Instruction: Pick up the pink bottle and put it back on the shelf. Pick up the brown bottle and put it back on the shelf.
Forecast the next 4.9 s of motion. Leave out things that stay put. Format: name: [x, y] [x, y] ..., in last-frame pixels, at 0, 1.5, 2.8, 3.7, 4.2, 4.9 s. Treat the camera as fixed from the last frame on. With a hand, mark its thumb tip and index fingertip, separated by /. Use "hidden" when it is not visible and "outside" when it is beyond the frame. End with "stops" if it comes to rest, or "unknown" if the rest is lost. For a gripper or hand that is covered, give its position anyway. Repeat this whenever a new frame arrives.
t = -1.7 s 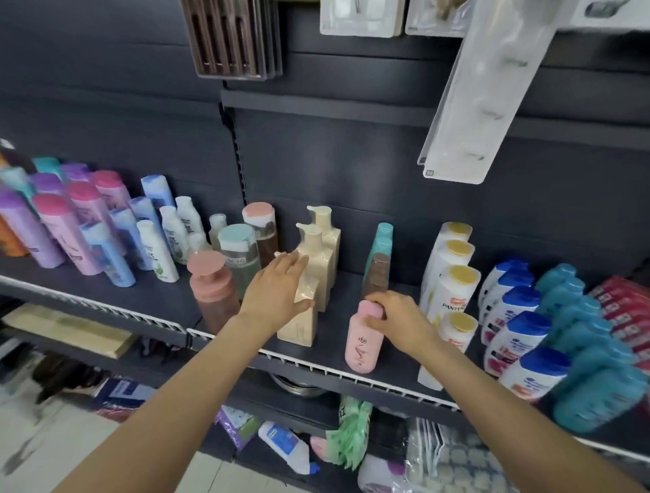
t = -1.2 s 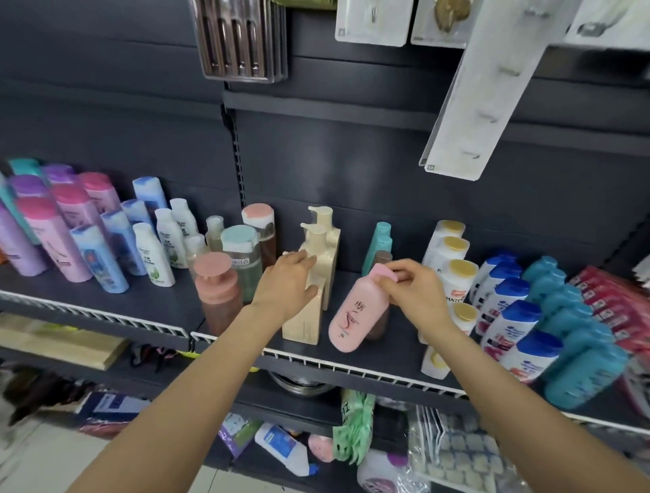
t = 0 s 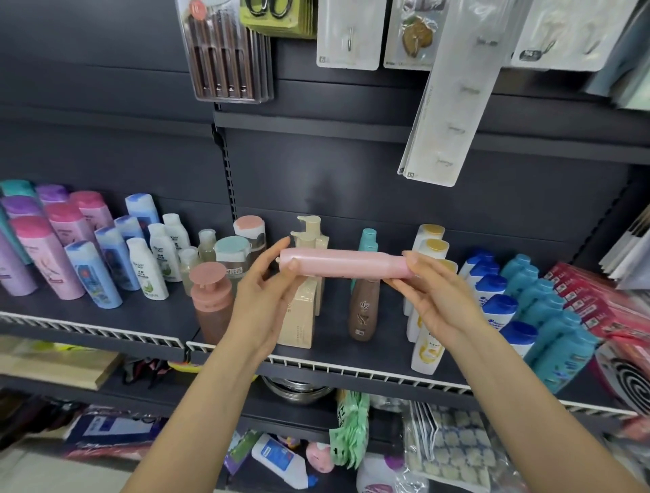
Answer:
small pink bottle: [343, 264] [366, 269] [364, 333] stops
brown bottle: [364, 308] [364, 308] [364, 308] [346, 261] [356, 255] [371, 247]
left hand: [298, 264]/[292, 239] [322, 278]/[328, 294] [304, 294]/[302, 254] [309, 289]/[301, 258] [311, 259]/[320, 272] [319, 259]/[328, 269]
right hand: [406, 261]/[400, 255] [395, 251]/[404, 227] [364, 288]/[373, 282] [370, 231]/[372, 228] [406, 226]/[396, 231] [410, 220]/[403, 221]

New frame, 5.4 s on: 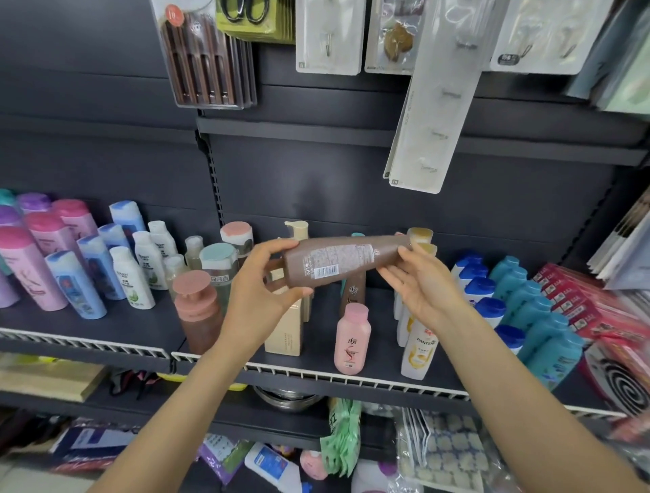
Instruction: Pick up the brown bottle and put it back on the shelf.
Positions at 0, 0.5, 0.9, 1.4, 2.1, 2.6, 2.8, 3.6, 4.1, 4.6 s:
brown bottle: [342, 259] [339, 267] [338, 265] [336, 260] [356, 277] [350, 295] stops
brown bottle: [353, 290] [353, 290] [353, 290] [353, 290] [353, 290] [353, 290] [353, 290] [348, 255] [340, 216] [343, 193]
left hand: [311, 292]/[299, 241] [308, 295]/[294, 245] [286, 264]/[294, 278] [286, 269]/[296, 288] [290, 274]/[291, 261] [284, 274]/[290, 262] [286, 271]/[291, 261] [303, 261]/[302, 237] [301, 259]/[301, 239] [309, 217]/[311, 233]
right hand: [396, 249]/[391, 234] [391, 261]/[388, 247] [387, 246]/[386, 240] [376, 230]/[383, 220] [354, 262]/[358, 249] [351, 293]/[353, 282] [353, 295]/[356, 282] [352, 271]/[356, 261] [368, 216]/[369, 212] [396, 200]/[388, 205]

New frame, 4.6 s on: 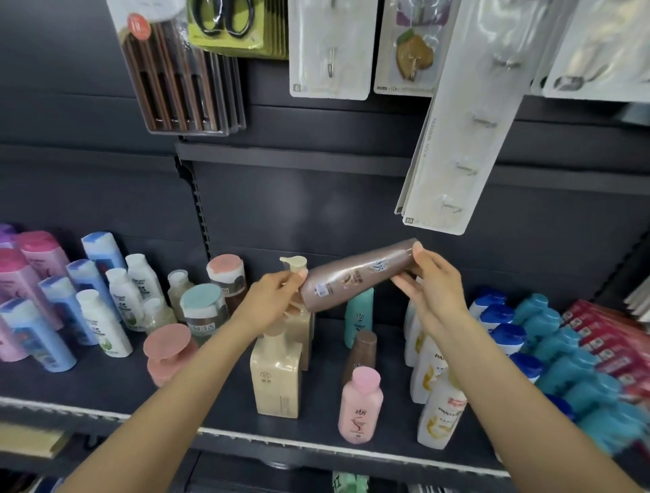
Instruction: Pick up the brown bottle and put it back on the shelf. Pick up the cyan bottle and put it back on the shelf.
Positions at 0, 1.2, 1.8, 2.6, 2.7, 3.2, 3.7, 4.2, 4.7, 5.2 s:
brown bottle: [356, 276] [340, 275] [328, 272] [340, 278] [346, 278] [364, 299] [356, 325] [357, 327] [363, 321] [363, 321]
cyan bottle: [359, 318] [359, 318] [359, 318] [359, 318] [359, 318] [359, 318] [359, 318] [359, 318] [352, 288] [347, 255]
left hand: [308, 267]/[311, 283] [295, 311]/[301, 267] [287, 300]/[284, 258] [289, 276]/[303, 303] [298, 281]/[305, 302] [297, 309]/[297, 276] [296, 310]/[298, 283] [297, 309]/[298, 278] [294, 308]/[295, 279] [296, 301]/[300, 277]
right hand: [414, 246]/[402, 250] [403, 259]/[392, 239] [397, 253]/[387, 245] [397, 239]/[390, 243] [400, 239]/[393, 243] [372, 272]/[373, 261] [361, 320]/[359, 304] [359, 312]/[363, 302] [360, 297]/[364, 288] [363, 258]/[366, 252]

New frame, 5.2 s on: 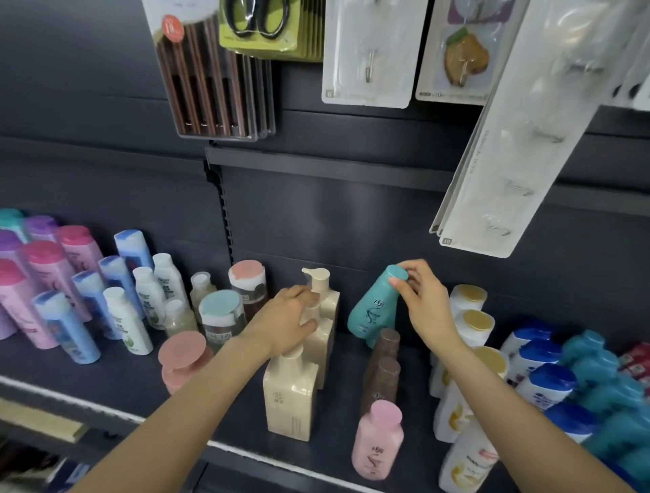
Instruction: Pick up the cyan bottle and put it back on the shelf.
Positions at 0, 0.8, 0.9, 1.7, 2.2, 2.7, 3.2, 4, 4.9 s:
cyan bottle: [376, 304] [426, 334] [432, 333] [400, 309] [375, 316] [375, 316] [371, 299] [391, 309] [381, 327]
left hand: [315, 317]/[321, 291] [344, 290]/[353, 305] [346, 292]/[346, 300] [334, 304]/[331, 248] [307, 272]/[319, 289] [310, 277]/[324, 299] [314, 284]/[324, 294] [317, 329]/[321, 294] [320, 320]/[321, 294]
right hand: [390, 278]/[394, 272] [468, 259]/[458, 249] [469, 264]/[462, 246] [447, 274]/[438, 253] [434, 270]/[419, 266] [431, 269]/[415, 270] [419, 267]/[412, 263] [395, 300]/[391, 279] [392, 327]/[382, 310]

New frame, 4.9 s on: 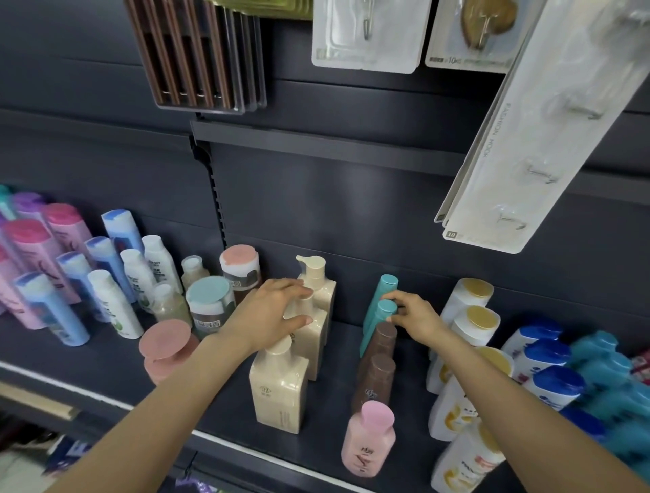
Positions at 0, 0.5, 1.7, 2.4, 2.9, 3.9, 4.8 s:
cyan bottle: [383, 291] [382, 290] [376, 277] [370, 286] [363, 289] [368, 268] [378, 288]
left hand: [311, 313]/[313, 285] [313, 307]/[314, 285] [331, 276]/[329, 279] [328, 322]/[319, 253] [307, 324]/[314, 262] [314, 273]/[316, 291] [317, 283]/[322, 258]
right hand: [389, 321]/[379, 303] [390, 284]/[393, 270] [426, 226]/[424, 216] [454, 278]/[453, 256] [443, 281]/[430, 262] [409, 234]/[416, 220] [383, 278]/[381, 266]

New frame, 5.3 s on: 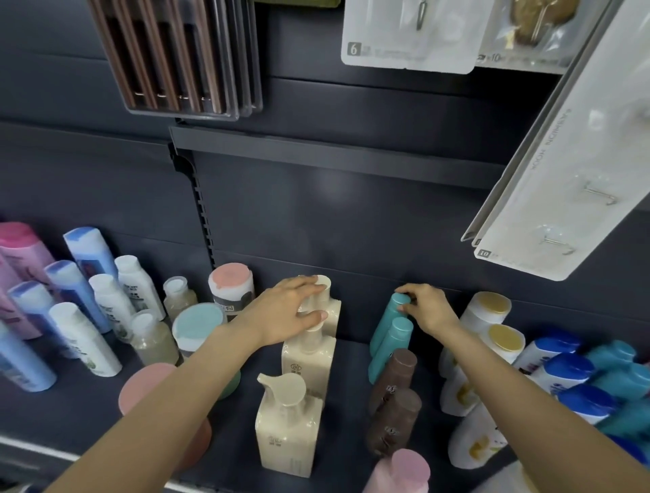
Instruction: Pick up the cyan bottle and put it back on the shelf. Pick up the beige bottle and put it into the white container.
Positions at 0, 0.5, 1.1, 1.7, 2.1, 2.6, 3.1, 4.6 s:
cyan bottle: [391, 314] [388, 322] [383, 335] stops
beige pump bottle: [287, 433] [287, 433] [289, 432] [250, 441] [257, 400] [277, 361] [264, 394] outside
left hand: [326, 309]/[329, 278] [283, 308]/[288, 293] [168, 436]/[174, 375] [182, 425]/[193, 385] [204, 483]/[213, 421] [222, 453]/[203, 381] outside/[232, 381] outside
right hand: [400, 307]/[396, 292] [368, 314]/[362, 302] [271, 406]/[281, 383] [241, 398]/[246, 385] [284, 368]/[286, 331] [316, 338]/[328, 323] [305, 372]/[297, 322] outside

